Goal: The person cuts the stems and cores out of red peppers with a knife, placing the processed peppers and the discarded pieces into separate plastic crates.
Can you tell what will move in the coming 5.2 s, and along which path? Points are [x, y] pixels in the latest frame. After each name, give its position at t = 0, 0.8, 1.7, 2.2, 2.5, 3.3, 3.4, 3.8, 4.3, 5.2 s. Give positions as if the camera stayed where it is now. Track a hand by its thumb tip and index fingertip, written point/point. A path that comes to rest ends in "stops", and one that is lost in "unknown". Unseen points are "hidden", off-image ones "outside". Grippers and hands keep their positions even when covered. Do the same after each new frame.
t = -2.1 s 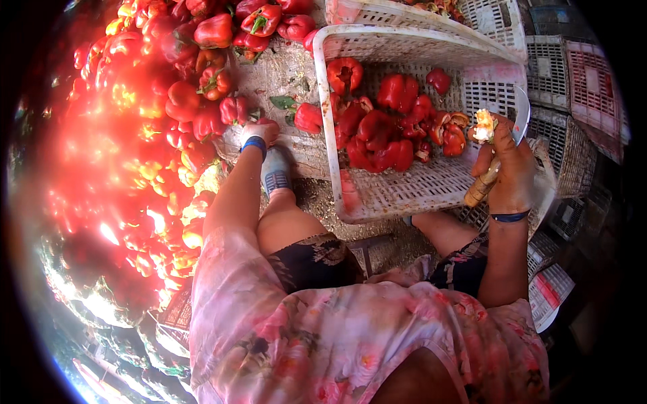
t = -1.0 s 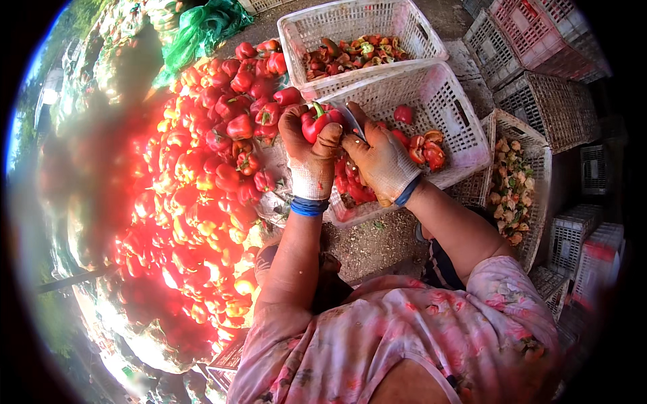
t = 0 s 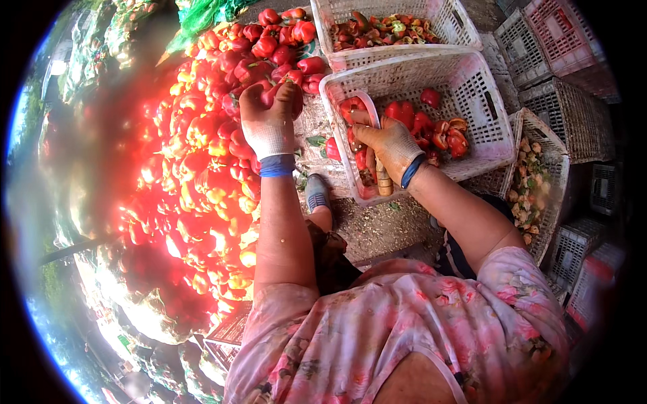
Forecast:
curved knife with wooden handle: [376, 141] [384, 104] [467, 110] [433, 89] [454, 115] [450, 114] [457, 115] [516, 130] [491, 124] [430, 114]
red bell pepper: [280, 98] [356, 84] [409, 100] [404, 100] [414, 102] [413, 106] [414, 105] [442, 119] [423, 115] hidden
red bell pepper with curved stem: [333, 148] [333, 148] [333, 148] [333, 148] [333, 148] [333, 148] [333, 148] [333, 148] [333, 148] [298, 107]
pale pepper core: hidden hidden hidden hidden [430, 117] [482, 108] [487, 107] [506, 105] hidden hidden
left hand: [281, 82]/[264, 86] [318, 78]/[352, 70] [417, 102]/[414, 78] [398, 89]/[416, 88] [435, 126]/[428, 97] [442, 137]/[434, 95] [437, 132]/[437, 98] [447, 113]/[434, 108] [329, 145]/[326, 126] [293, 104]/[296, 94]
right hand: [353, 127]/[349, 120] [359, 114]/[363, 113] [448, 97]/[447, 92] [406, 118]/[411, 86] [446, 90]/[422, 92] [430, 116]/[423, 115] [443, 109]/[431, 112] [515, 104]/[506, 113] [516, 126]/[522, 119] [423, 102]/[410, 109]

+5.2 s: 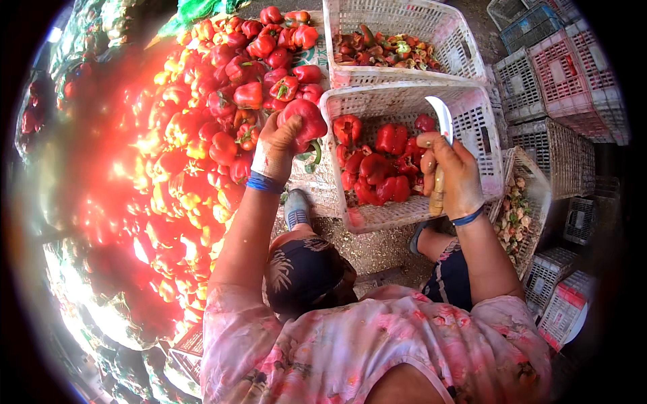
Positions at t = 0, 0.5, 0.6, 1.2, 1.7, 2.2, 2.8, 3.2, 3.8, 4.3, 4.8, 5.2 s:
curved knife with wooden handle: [443, 151] [402, 138] [406, 129] [434, 150] [459, 138] [452, 141] [466, 120] [515, 155] [491, 162] [471, 168] [390, 128] [431, 144]
red bell pepper with curved stem: [302, 121] [397, 142] [410, 135] [377, 103] [446, 137] [441, 138] [439, 154] [418, 134] hidden hidden hidden hidden
large red bell pepper: [241, 170] [241, 170] [241, 170] [241, 170] [241, 170] [241, 170] [241, 170] [241, 170] [248, 162] [276, 165] [331, 123] [386, 123]
pale pepper core: hidden hidden hidden hidden hidden [423, 147] [455, 136] [505, 141] hidden hidden hidden hidden
left hand: [297, 117]/[298, 105] [395, 143]/[361, 102] [402, 139]/[376, 101] [340, 84]/[361, 81] [429, 128]/[423, 125] [405, 109]/[421, 117] [444, 137]/[445, 134] [439, 127]/[412, 117] [254, 160]/[248, 167] [277, 166]/[274, 168] [335, 151]/[317, 98] [397, 148]/[376, 99]
right hand: [439, 140]/[422, 143] [402, 154]/[402, 160] [406, 146]/[403, 153] [416, 157]/[418, 153] [440, 135]/[430, 130] [442, 125]/[435, 126] [458, 129]/[448, 132] [515, 134]/[503, 132] [537, 221]/[540, 223] [460, 152]/[457, 150] [374, 142]/[371, 155] [417, 159]/[411, 169]

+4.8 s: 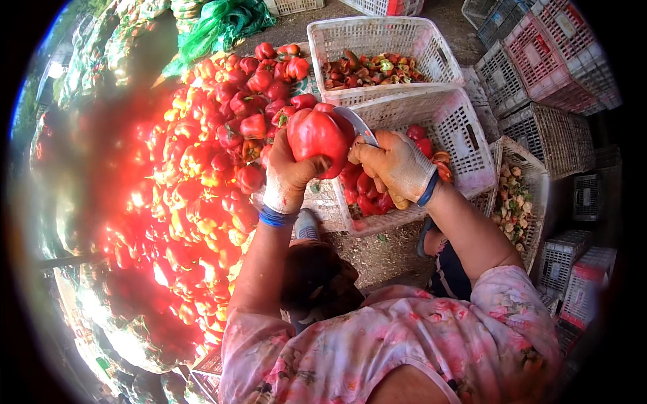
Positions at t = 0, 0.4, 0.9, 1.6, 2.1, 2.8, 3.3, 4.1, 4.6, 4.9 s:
curved knife with wooden handle: [366, 136] [405, 144] [394, 156] [438, 138] [445, 152] [403, 159] [436, 132] [485, 150] [461, 146] [532, 179]
large red bell pepper: [319, 139] [354, 132] [362, 120] [390, 129] [383, 133] [363, 148] [373, 143] [432, 129] stops
orange-red bell pepper: [265, 159] [265, 159] [265, 159] [265, 159] [265, 159] [265, 159] [265, 159] [265, 159] [278, 155] [278, 163]
pale pepper core: hidden hidden hidden hidden [398, 141] [398, 155] [415, 137] [467, 130] [445, 133] [517, 156]
left hand: [325, 161]/[307, 121] [373, 151]/[353, 115] [368, 124]/[361, 107] [412, 144]/[398, 117] [384, 130]/[396, 122] [384, 131]/[396, 134] [403, 144]/[411, 138] [282, 154]/[262, 146] [289, 163]/[267, 159] [282, 158]/[274, 152]
right hand: [354, 149]/[354, 160] [393, 158]/[392, 169] [389, 167]/[393, 173] [410, 146]/[412, 130] [435, 129]/[421, 132] [401, 180]/[399, 137] [426, 135]/[429, 134] [483, 123]/[480, 135] [458, 124]/[449, 128] [534, 152]/[530, 150]

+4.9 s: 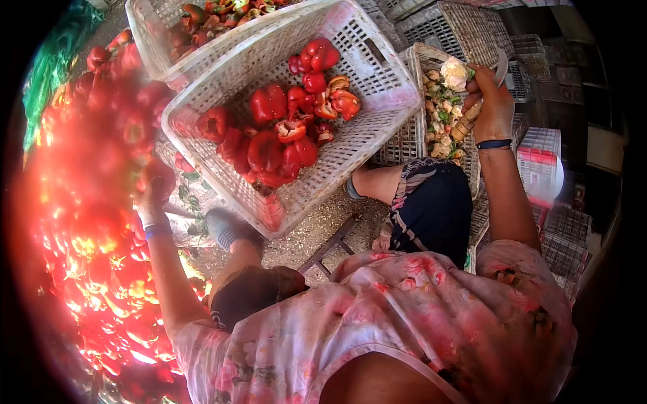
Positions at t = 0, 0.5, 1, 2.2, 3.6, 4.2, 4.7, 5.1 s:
curved knife with wooden handle: [480, 101] [429, 109] [320, 96] [345, 114] [371, 129] [398, 52] [372, 120] [360, 76]
orange-red bell pepper: [155, 180] [233, 130] [255, 101] [284, 117] [293, 106] [330, 45] [308, 67] [300, 74]
pepper core with green stem: hidden hidden hidden hidden [323, 100] [357, 49] [329, 95] [314, 101]
left hand: [155, 175]/[146, 169] [284, 173]/[200, 113] [300, 121]/[237, 86] [272, 103]/[288, 90] [314, 127]/[304, 103] [344, 94]/[304, 69] [329, 88]/[330, 84] [347, 103]/[329, 90]
right hand: [481, 70]/[470, 65] [418, 120]/[405, 62] [315, 121]/[309, 64] [306, 127]/[298, 89] [366, 93]/[313, 93] [363, 66]/[375, 36] [348, 84]/[343, 78] [340, 88]/[335, 81]

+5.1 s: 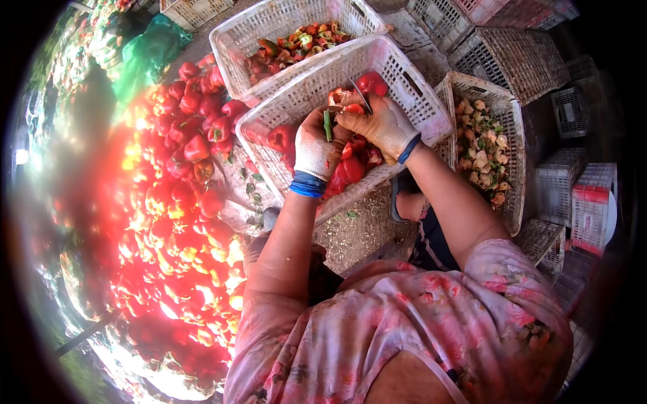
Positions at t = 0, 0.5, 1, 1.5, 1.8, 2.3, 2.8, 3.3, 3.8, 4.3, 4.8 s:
curved knife with wooden handle: [364, 101] [381, 117] [357, 108] [403, 115] [391, 118] [362, 122] [323, 129] [324, 133] [346, 124] [346, 112] [374, 107]
orange-red bell pepper: [347, 103] [361, 96] [357, 94] [338, 102] stops
small red bell pepper: [252, 166] [252, 166] [252, 166] [252, 166] [256, 160] [221, 159] [271, 130] [286, 133] [269, 116] [315, 135] [301, 112]
pepper core with green stem: [329, 121] [336, 114] [316, 113] [385, 97] [377, 105] [483, 102] hidden hidden hidden hidden hidden
left hand: [351, 122]/[343, 114] [351, 116]/[342, 112] [338, 114]/[335, 113] [237, 149]/[232, 141] [265, 160]/[261, 158] [212, 158]/[221, 150] [292, 134]/[255, 121] [315, 136]/[282, 121] [256, 124]/[263, 101] [296, 119]/[312, 113] [308, 115]/[304, 113]
right hand: [343, 111]/[349, 107] [357, 95]/[358, 94] [339, 128]/[337, 95] [385, 82]/[378, 88] [377, 91]/[375, 98] [483, 106]/[487, 100] [314, 147]/[319, 158] [315, 150]/[326, 165] [317, 128]/[313, 134] [318, 130]/[317, 106] [338, 99]/[343, 105]

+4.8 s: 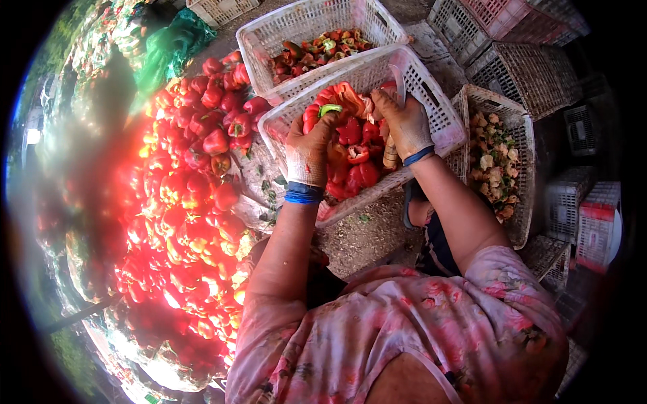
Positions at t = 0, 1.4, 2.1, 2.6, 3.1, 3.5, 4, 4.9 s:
curved knife with wooden handle: [396, 111] hidden [409, 138] [404, 135] [403, 132] [400, 137] [394, 140] [383, 152]
bunch of green leaves: [277, 179] [277, 179] [277, 179] [281, 180] [286, 181] [286, 181] [286, 181] [270, 195]
left hand: [335, 113]/[330, 111] [240, 143]/[229, 136] [263, 236]/[261, 239] [277, 183]/[274, 182] [237, 153]/[226, 170] [251, 160]/[246, 161] [277, 157]/[267, 151] [278, 196]/[276, 194]
right hand: [363, 101]/[367, 107] [509, 136]/[518, 132] [389, 122]/[398, 113] [385, 117]/[392, 116] [388, 115]/[394, 117] [387, 113]/[392, 119] [379, 117]/[385, 122] [372, 130]/[373, 135]

